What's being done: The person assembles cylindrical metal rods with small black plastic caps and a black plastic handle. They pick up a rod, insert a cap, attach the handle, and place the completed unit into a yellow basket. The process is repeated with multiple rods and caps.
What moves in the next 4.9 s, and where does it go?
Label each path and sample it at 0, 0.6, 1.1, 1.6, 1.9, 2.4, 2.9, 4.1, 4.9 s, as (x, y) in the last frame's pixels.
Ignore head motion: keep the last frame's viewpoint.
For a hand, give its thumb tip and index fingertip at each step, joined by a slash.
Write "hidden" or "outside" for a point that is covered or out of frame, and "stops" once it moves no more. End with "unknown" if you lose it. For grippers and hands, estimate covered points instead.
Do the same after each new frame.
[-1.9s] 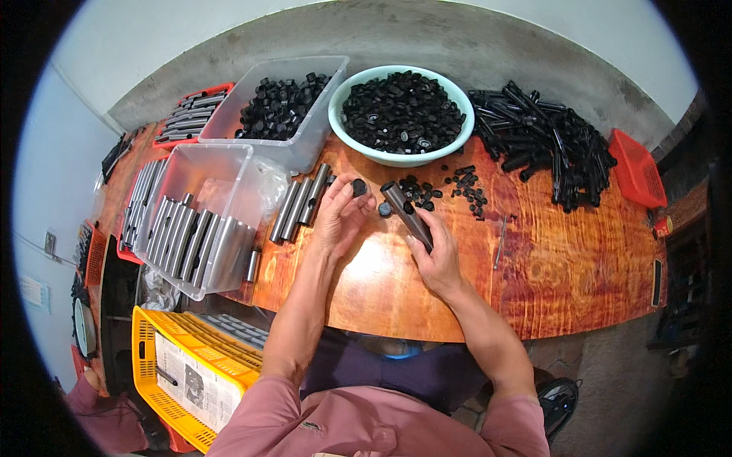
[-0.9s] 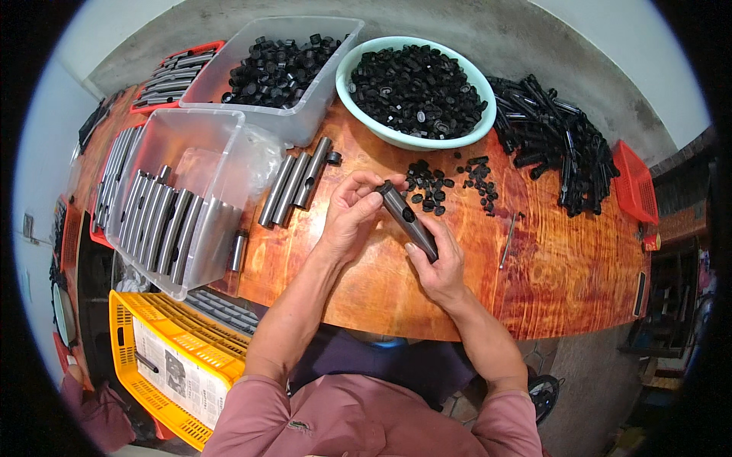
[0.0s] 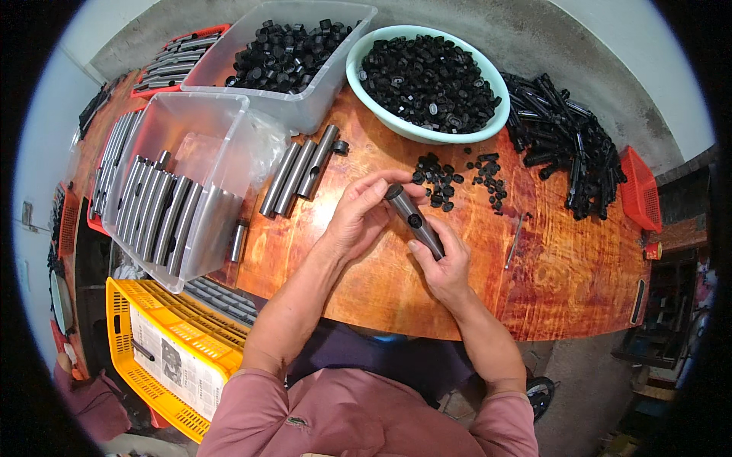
grey metal tube with side hole: (415, 222) (417, 221) (417, 222) (418, 232) (420, 228) (415, 233) (410, 232) (411, 230) (438, 260)
round black end cap: (393, 191) (397, 187) (396, 187) (408, 219) (407, 210) (397, 208) (392, 206) (399, 224) (438, 262)
left hand: (383, 186)/(403, 178) (385, 186)/(406, 179) (393, 191)/(413, 177) (413, 242)/(429, 205) (411, 228)/(424, 195) (393, 217)/(414, 197) (388, 192)/(411, 220) (428, 232)/(437, 218) (480, 249)/(463, 262)
right hand: (411, 243)/(423, 219) (411, 244)/(422, 220) (414, 239)/(426, 217) (408, 242)/(418, 215) (408, 241)/(418, 215) (406, 252)/(417, 238) (401, 246)/(417, 226) (414, 235)/(418, 221) (422, 239)/(426, 235)

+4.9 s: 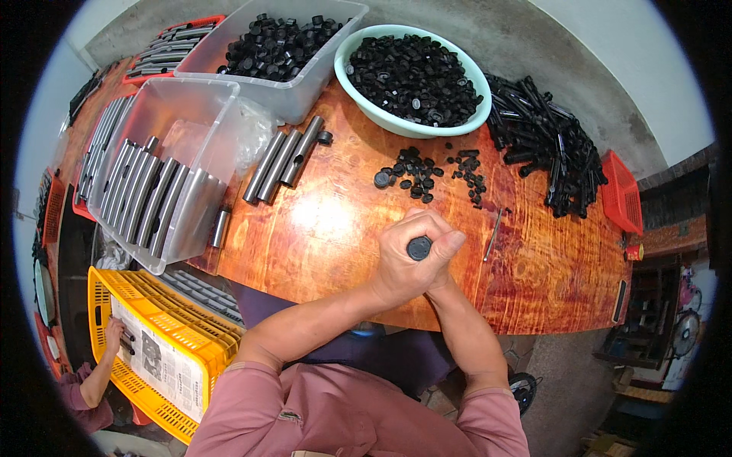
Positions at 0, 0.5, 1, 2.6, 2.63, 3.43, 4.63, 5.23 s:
grey metal tube with side hole: (419, 248) (423, 260) (422, 251) hidden hidden (393, 207) (363, 182) (372, 194)
round black end cap: (419, 248) (424, 260) (423, 251) (398, 236) (399, 239) (393, 259) (362, 229) (363, 242)
small oval black plug: hidden hidden hidden hidden hidden hidden (426, 182) (444, 210)
left hand: (459, 236)/(443, 249) (469, 265)/(438, 274) (456, 264)/(437, 262) (402, 233)/(399, 249) (400, 234)/(397, 250) (379, 167)/(409, 169) (351, 146)/(377, 143) (367, 157)/(391, 159)
right hand: (403, 228)/(406, 225) (402, 235)/(410, 225) (395, 242)/(406, 225) (379, 248)/(381, 227) (379, 249)/(380, 229) (395, 224)/(387, 209) (429, 189)/(432, 184) (450, 210)/(457, 202)

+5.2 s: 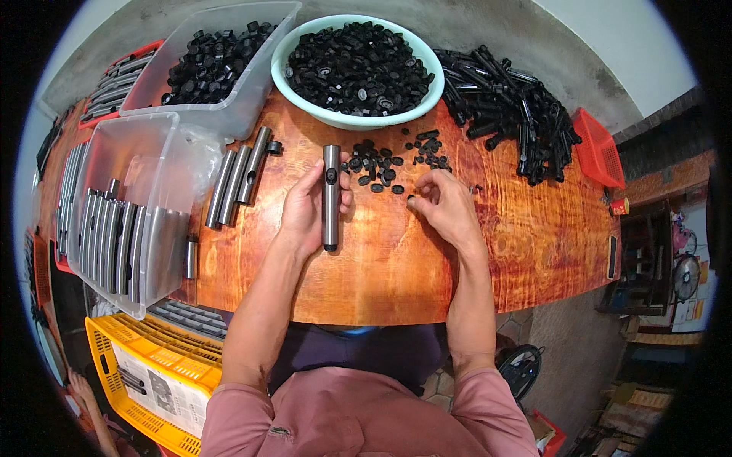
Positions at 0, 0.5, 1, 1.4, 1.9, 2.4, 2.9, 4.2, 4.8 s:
grey metal tube with side hole: (332, 197) (335, 199) (340, 203) (354, 206) (369, 217) (366, 219) (370, 234) (369, 233) (375, 229)
round black end cap: (331, 248) (333, 250) (336, 254) (351, 257) (362, 265) (353, 266) (348, 279) (347, 278) (345, 269)
small oval black plug: (411, 199) (402, 185) (417, 196) (413, 185) (377, 199) (377, 200) hidden hidden (387, 213)
left hand: (319, 160)/(345, 157) (322, 161)/(349, 158) (328, 163)/(356, 162) (343, 173)/(368, 168) (364, 186)/(381, 179) (371, 190)/(386, 192) (376, 202)/(390, 219) (378, 197)/(395, 225) (386, 210)/(399, 219)
right hand: (417, 197)/(423, 188) (410, 190)/(412, 185) (419, 204)/(423, 188) (414, 196)/(419, 181) (382, 207)/(384, 191) (379, 211)/(380, 191) (396, 194)/(385, 195) (394, 192)/(384, 188) (404, 193)/(391, 184)

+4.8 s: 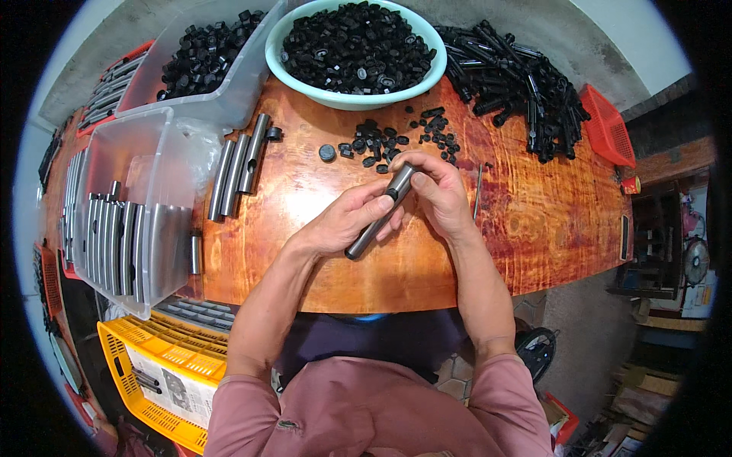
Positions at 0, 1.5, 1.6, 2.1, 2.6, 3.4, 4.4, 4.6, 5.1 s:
grey metal tube with side hole: (381, 211) (360, 226) (359, 229) (357, 232) (355, 237) (294, 265) (185, 376) (197, 368) (195, 367)
round black end cap: (351, 255) hidden hidden hidden hidden (306, 309) (206, 375) (219, 373) (215, 373)
small oval black plug: (392, 194) (387, 217) hidden hidden hidden hidden hidden hidden hidden
left hand: (391, 191)/(406, 200) (360, 239)/(358, 216) (362, 241)/(359, 220) (367, 240)/(358, 224) (365, 245)/(357, 230) (296, 250)/(308, 248) (178, 376)/(183, 371) (190, 366)/(193, 363) (204, 368)/(203, 375)
right hand: (410, 172)/(396, 164) (387, 228)/(387, 219) (380, 219)/(380, 212) (349, 176)/(358, 176) (347, 184)/(358, 187) (374, 158)/(382, 177) (383, 144)/(392, 162) (385, 147)/(401, 165) (389, 149)/(405, 163)

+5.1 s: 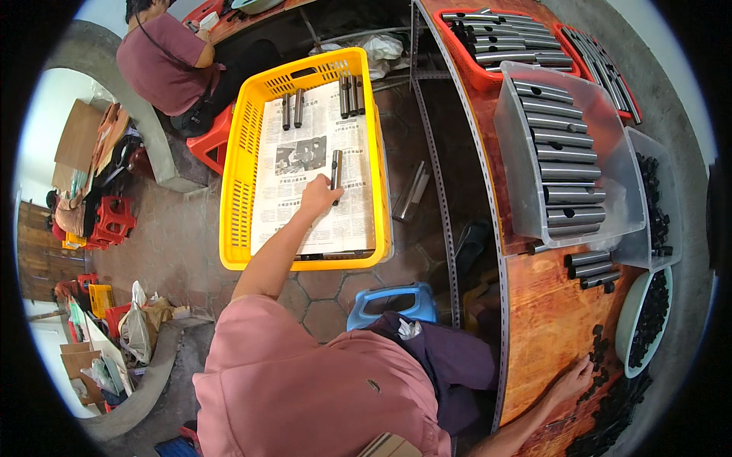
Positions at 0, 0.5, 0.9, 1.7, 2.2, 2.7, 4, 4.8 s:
grey metal tube with side hole: (336, 176) (330, 107) (334, 95) (333, 99) (333, 99) (309, 104) (307, 104) (301, 101)
left hand: (340, 190)/(327, 185) (336, 120)/(330, 129) (334, 111)/(328, 108) (336, 115)/(328, 109) (336, 114)/(327, 113) (309, 120)/(301, 123) (308, 118)/(293, 122) (303, 117)/(288, 118)

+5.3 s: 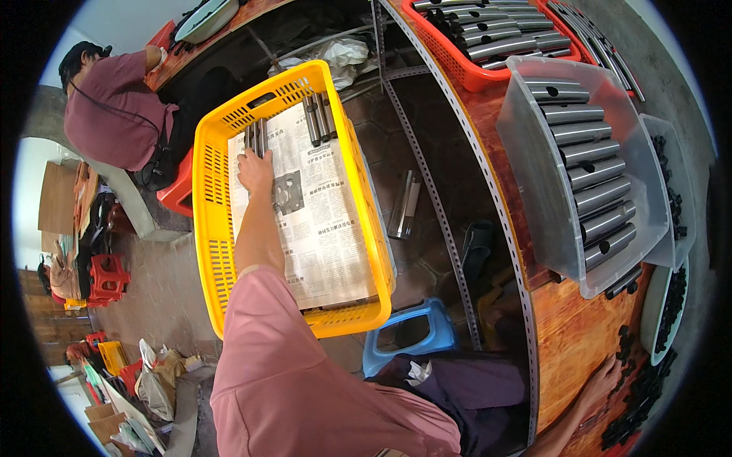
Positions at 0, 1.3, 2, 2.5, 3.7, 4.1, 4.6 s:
grey metal tube with side hole: (263, 136) (313, 197) (313, 197) (313, 197) (313, 197) hidden hidden
grey metal tube with side hole: (623, 282) (623, 282) (620, 303) (625, 314) stops
glossy black plastic cap: (633, 288) (633, 288) (625, 334) (622, 344) stops
left hand: (269, 152)/(251, 153) (609, 311)/(619, 303) (610, 311)/(610, 294) (625, 316)/(617, 318) (639, 292)/(640, 298) (635, 300)/(636, 299) (637, 299)/(639, 300)
right hand: (614, 357)/(615, 357) (600, 353)/(600, 353) (607, 351)/(605, 351) (598, 350)/(609, 340) (604, 355)/(605, 348) (628, 381)/(631, 380) (614, 414)/(614, 416)

